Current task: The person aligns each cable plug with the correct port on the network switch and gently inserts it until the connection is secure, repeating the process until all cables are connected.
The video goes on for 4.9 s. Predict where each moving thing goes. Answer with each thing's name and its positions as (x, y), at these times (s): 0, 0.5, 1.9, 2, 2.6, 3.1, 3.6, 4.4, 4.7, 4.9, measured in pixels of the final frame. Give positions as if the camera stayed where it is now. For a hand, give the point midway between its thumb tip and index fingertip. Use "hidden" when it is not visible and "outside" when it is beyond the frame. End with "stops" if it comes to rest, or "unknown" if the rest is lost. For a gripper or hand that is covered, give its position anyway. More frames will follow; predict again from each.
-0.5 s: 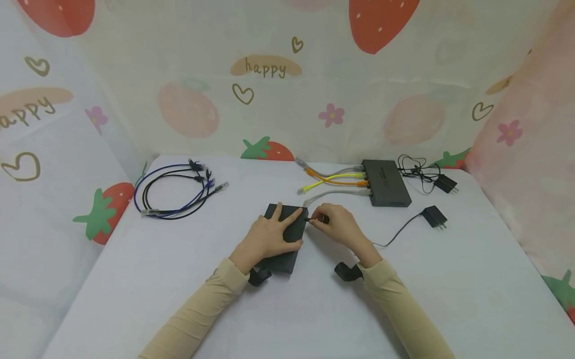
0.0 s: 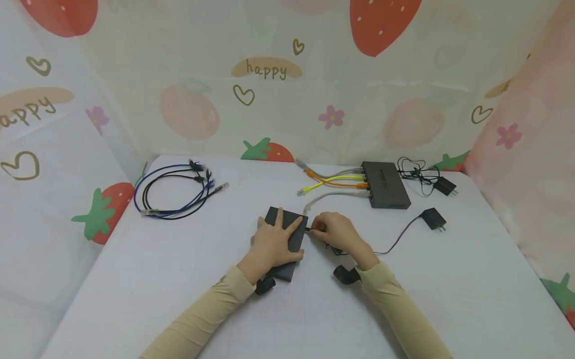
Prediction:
black network switch: (281, 243) (282, 244) (303, 246) (306, 246) (322, 247) (329, 246) (336, 244) (348, 236) (353, 233) (356, 232)
left hand: (299, 231) (291, 229) (282, 230) (284, 230) (296, 230) (301, 231) (305, 229) (292, 220) (261, 204) (237, 193)
right hand: (307, 227) (305, 225) (304, 227) (306, 226) (312, 226) (314, 228) (320, 226) unknown

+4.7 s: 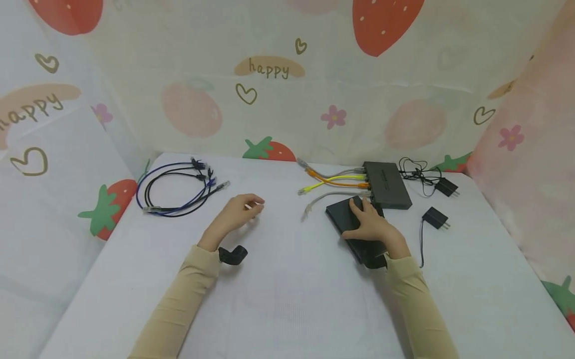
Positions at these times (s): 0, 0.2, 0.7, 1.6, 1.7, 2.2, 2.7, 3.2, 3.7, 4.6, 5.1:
blue ethernet cable: (137, 191) (137, 191) (137, 191) (135, 195) (134, 197) (135, 207) (131, 206) (130, 204) (131, 202) (163, 158) (176, 199)
left hand: (263, 203) (239, 191) (204, 193) (194, 177) (191, 174) (183, 168) (192, 181) (196, 182) (203, 190) (168, 141) (180, 143)

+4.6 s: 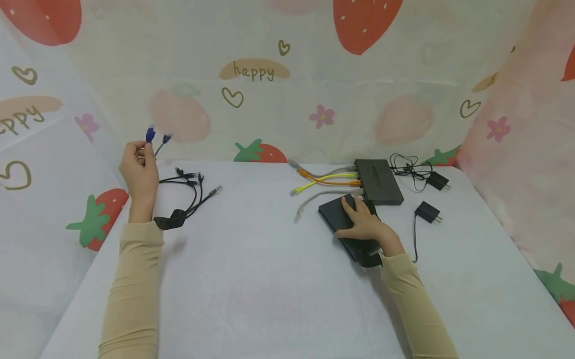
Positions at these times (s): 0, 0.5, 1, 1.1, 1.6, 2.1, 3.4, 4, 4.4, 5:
blue ethernet cable: (150, 165) (164, 205) (180, 197) (187, 197) (175, 211) (189, 219) (219, 225) (227, 229) stops
left hand: (156, 147) (167, 149) (206, 173) (214, 178) (245, 196) (268, 214) (306, 227) (314, 222) stops

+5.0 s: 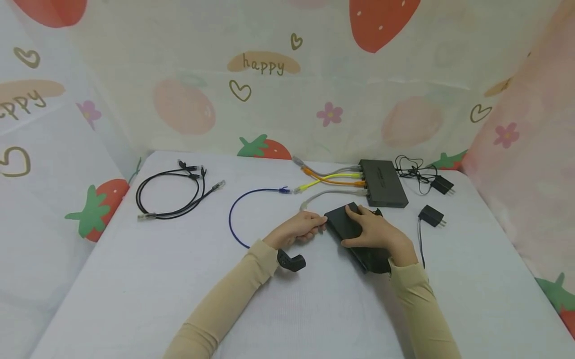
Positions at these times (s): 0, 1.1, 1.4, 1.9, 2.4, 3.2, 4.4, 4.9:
short black ethernet cable with silver plugs: (183, 208) (183, 208) (183, 208) (183, 208) (183, 208) (190, 211) (191, 213) (198, 214)
left hand: (320, 222) (319, 221) (319, 218) (314, 214) (289, 209) (214, 188) (219, 190) (222, 184)

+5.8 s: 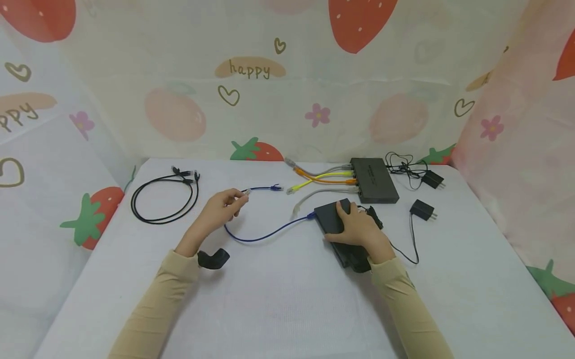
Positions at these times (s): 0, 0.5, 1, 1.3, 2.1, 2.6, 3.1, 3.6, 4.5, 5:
short black ethernet cable with silver plugs: (216, 216) (237, 223) (252, 235) (259, 244) (288, 243) (291, 239) (292, 237) (293, 237) (285, 235) (280, 235)
left hand: (248, 198) (269, 207) (284, 218) (295, 229) (313, 228) (317, 222) (318, 221) (319, 222) (304, 235) (281, 236)

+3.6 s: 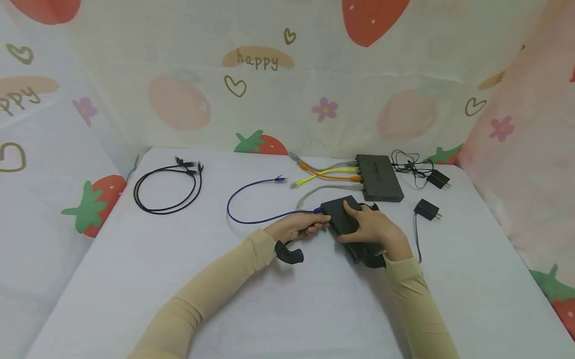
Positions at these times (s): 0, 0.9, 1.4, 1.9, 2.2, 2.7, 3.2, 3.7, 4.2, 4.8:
short black ethernet cable with silver plugs: (296, 232) (288, 231) (283, 230) stops
long black ethernet cable: (137, 192) (137, 192) (137, 192) (137, 192) (137, 192) (137, 192) (138, 191) (135, 192) (133, 190) (131, 181)
left hand: (322, 218) (307, 231) (284, 232) (270, 234) (259, 228) (233, 203) (199, 184) (192, 187) (188, 177) (185, 163)

